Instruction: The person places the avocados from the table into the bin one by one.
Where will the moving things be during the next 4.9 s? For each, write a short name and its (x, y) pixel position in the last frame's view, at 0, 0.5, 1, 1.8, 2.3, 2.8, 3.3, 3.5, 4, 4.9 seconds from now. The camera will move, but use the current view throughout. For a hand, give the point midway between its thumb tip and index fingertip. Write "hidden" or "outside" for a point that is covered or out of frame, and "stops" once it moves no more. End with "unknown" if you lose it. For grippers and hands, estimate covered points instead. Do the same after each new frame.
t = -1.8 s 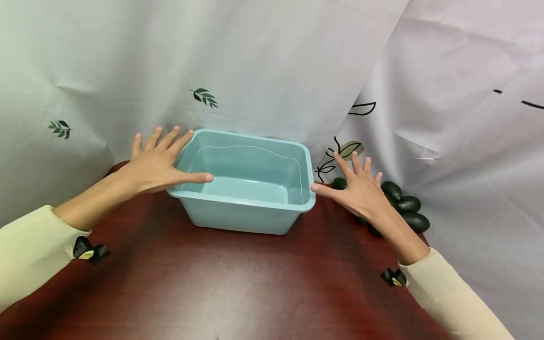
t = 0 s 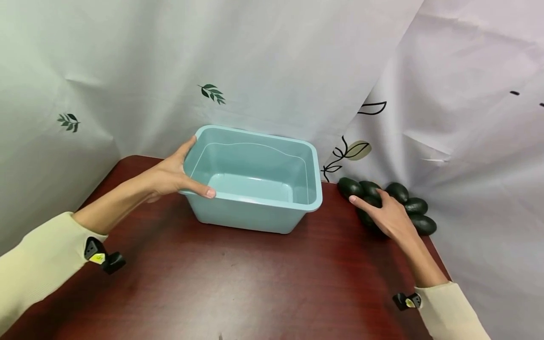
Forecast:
dark green avocado: (368, 209) (368, 209) (369, 208) (368, 205) (371, 201) (372, 197) (370, 192) (369, 190) (366, 186) (361, 184)
right hand: (366, 193) (367, 201) (364, 216) (363, 213) (366, 208) (368, 206) (365, 201) (365, 197) (361, 189) (359, 184)

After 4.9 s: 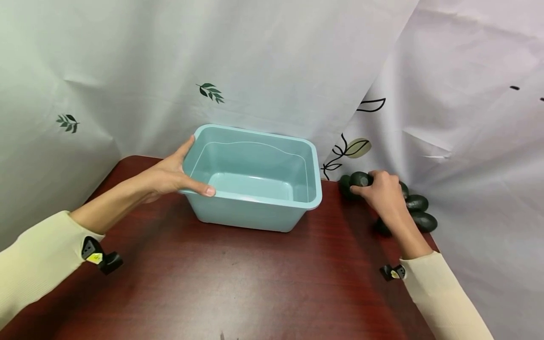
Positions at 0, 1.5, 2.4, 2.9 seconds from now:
dark green avocado: (361, 181) (348, 167) (342, 155) (338, 151)
right hand: (359, 181) (345, 166) (340, 154) (335, 151)

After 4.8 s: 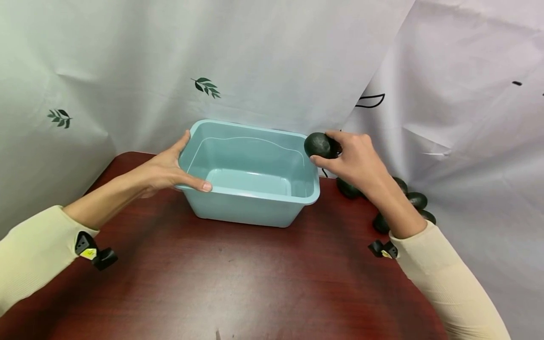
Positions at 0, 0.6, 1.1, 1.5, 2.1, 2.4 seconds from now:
dark green avocado: (320, 145) (308, 150) (299, 157) (292, 162) (286, 170) (285, 173)
right hand: (315, 147) (302, 153) (296, 156) (288, 161) (281, 170) (279, 173)

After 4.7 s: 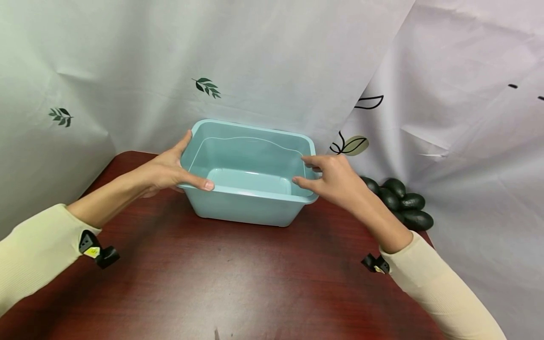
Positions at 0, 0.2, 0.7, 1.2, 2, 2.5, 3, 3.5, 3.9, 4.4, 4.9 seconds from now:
right hand: (295, 169) (296, 169) (302, 168) (311, 171) (326, 173) (333, 174) (340, 177) (345, 180) (349, 182) (352, 185) (356, 188)

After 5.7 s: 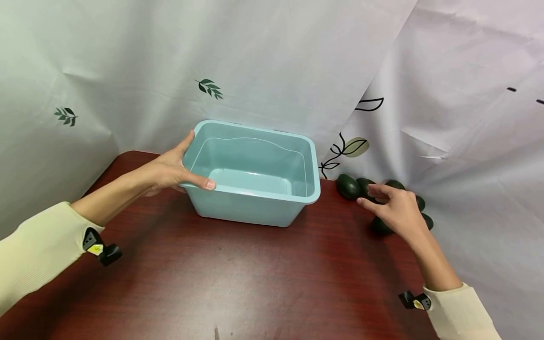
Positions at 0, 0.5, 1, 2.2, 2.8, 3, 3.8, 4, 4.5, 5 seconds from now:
dark green avocado: (384, 225) (384, 225) (384, 225) (384, 225) (384, 225) (384, 225) (386, 224) (383, 224) (377, 222) (374, 221)
right hand: (361, 194) (364, 197) (372, 200) (383, 212) (387, 218) (388, 220) (388, 226) (384, 225) (378, 222) (376, 221)

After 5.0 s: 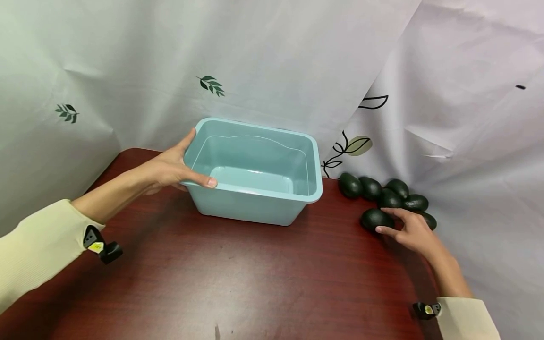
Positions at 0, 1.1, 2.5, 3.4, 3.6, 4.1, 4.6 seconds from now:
dark green avocado: (377, 221) (374, 217) (378, 201) (376, 190) (374, 188) (369, 183) (364, 176)
right hand: (378, 220) (376, 216) (379, 201) (376, 189) (374, 187) (370, 181) (366, 174)

